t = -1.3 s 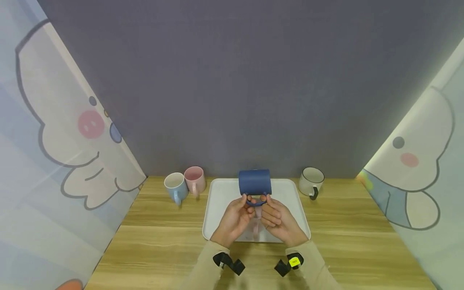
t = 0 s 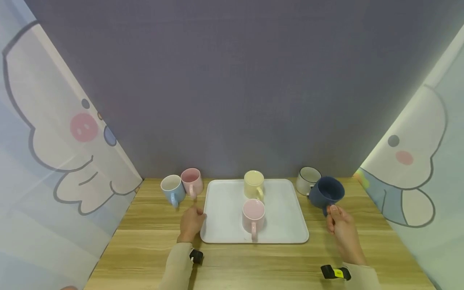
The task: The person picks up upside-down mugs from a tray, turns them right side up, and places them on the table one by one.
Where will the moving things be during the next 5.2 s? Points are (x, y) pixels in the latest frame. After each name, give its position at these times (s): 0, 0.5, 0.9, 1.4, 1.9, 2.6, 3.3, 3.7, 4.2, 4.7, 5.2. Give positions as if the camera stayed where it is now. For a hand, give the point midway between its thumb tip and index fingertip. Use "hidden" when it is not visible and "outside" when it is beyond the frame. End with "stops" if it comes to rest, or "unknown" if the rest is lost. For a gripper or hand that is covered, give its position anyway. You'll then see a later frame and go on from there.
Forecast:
dark blue mug: (326, 193) (336, 194) (332, 199) stops
right hand: (334, 213) (341, 211) (338, 214) (336, 213) (323, 205) (270, 195) (262, 197) (263, 197) (266, 197) (269, 188) (267, 187)

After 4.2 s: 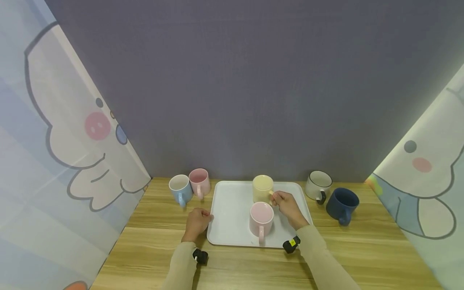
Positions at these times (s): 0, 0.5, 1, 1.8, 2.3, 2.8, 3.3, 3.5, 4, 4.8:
yellow mug: (262, 188) (265, 179) (262, 178) (261, 179) (267, 176) (270, 177) (268, 178) (266, 179) (260, 182) (225, 184)
left hand: (208, 221) (208, 221) (208, 221) (208, 221) (208, 221) (208, 221) (240, 203) (255, 199) (253, 198) (221, 204)
right hand: (275, 200) (277, 191) (276, 190) (278, 192) (282, 192) (283, 193) (280, 194) (278, 197) (273, 199) (293, 210)

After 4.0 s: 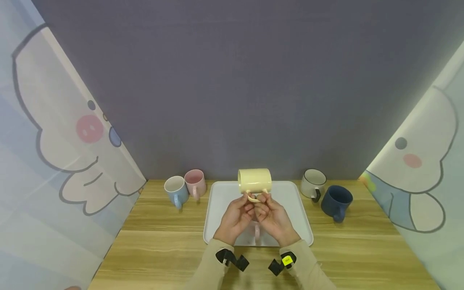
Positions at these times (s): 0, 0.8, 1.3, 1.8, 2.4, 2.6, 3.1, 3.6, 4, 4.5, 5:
yellow mug: (254, 181) (220, 184) (193, 198) (191, 206) stops
light pink mug: (255, 228) (255, 228) (255, 228) (255, 228) (255, 228) (255, 228) (255, 228) (255, 228) (258, 216) (260, 217) (263, 219)
left hand: (249, 197) (217, 204) (188, 217) (183, 224) (183, 223) (182, 221) (208, 218) (255, 234) (261, 235) (261, 237) (260, 233)
right hand: (268, 198) (288, 208) (311, 218) (311, 222) stops

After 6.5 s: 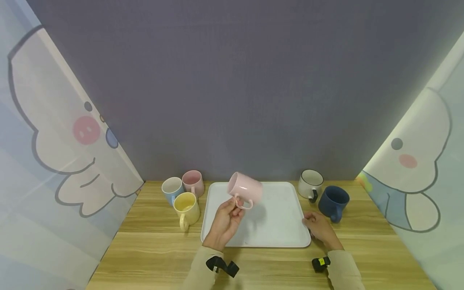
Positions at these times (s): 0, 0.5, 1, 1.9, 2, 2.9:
light pink mug: (245, 188) (244, 188) (244, 188) (258, 193) (260, 194) (308, 200)
left hand: (236, 202) (232, 203) (232, 203) (249, 213) (252, 214) (204, 222)
right hand: (307, 224) (307, 224) (308, 223) (271, 213) (273, 212) (316, 222)

